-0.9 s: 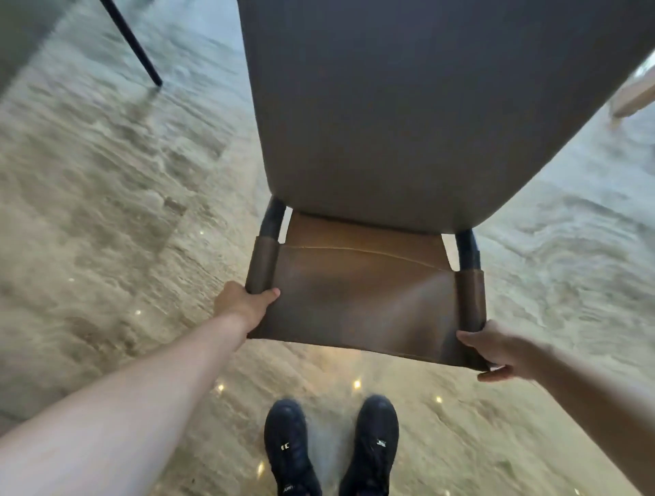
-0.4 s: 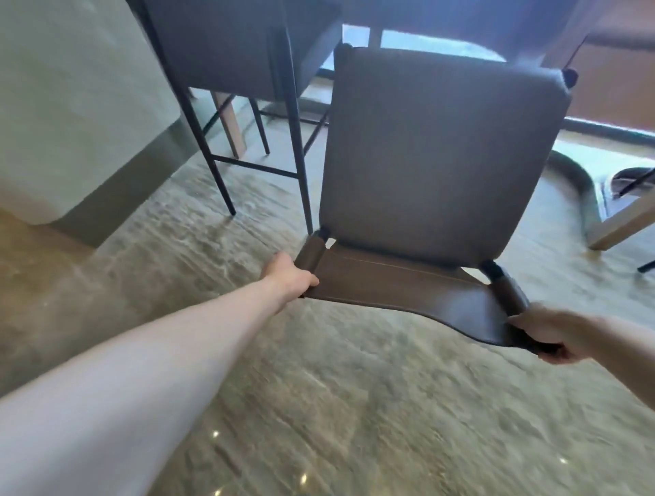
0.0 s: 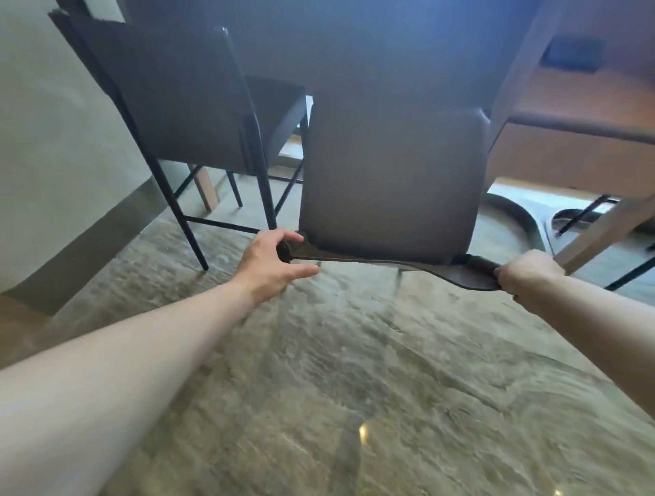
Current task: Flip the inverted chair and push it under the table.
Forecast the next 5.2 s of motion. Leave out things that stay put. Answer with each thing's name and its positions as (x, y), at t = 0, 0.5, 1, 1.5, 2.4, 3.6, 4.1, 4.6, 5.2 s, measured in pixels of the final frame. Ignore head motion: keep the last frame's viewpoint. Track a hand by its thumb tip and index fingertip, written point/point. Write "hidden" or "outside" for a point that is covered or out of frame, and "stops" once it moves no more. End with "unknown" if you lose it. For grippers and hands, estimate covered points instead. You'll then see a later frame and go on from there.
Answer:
brown leather high chair: (389, 210) (394, 153) (405, 87) (402, 45) (398, 37) (400, 32) (399, 63) (396, 71) (388, 96)
left hand: (313, 258)/(300, 235) (313, 172)/(307, 173) (314, 89)/(323, 83) (320, 51)/(327, 38) (322, 34)/(332, 22) outside/(338, 23) (343, 46)/(339, 66) (331, 68)/(332, 53) unknown
right hand: (505, 274)/(515, 280) (485, 222)/(495, 202) (492, 116)/(483, 92) (479, 76)/(477, 59) (474, 55)/(472, 53) (481, 2)/(469, 34) (463, 72)/(468, 88) (450, 94)/(451, 113) (452, 108)/(452, 117)

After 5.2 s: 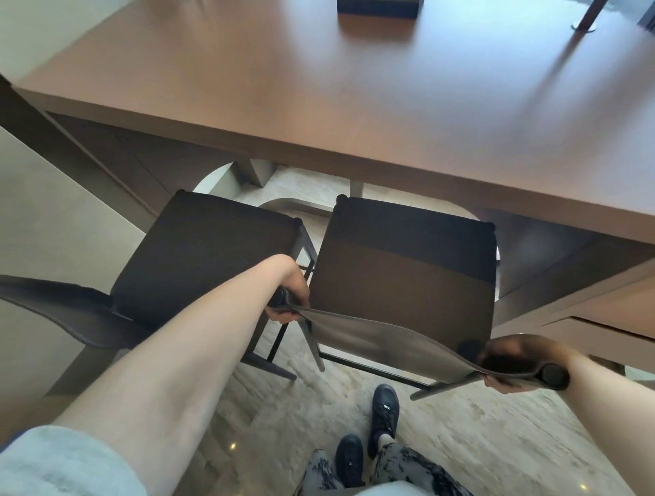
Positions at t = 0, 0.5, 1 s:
brown leather high chair: (399, 302) (394, 326) (391, 345)
right hand: (484, 371)/(483, 373) (472, 406)/(475, 415) (470, 429)/(472, 442)

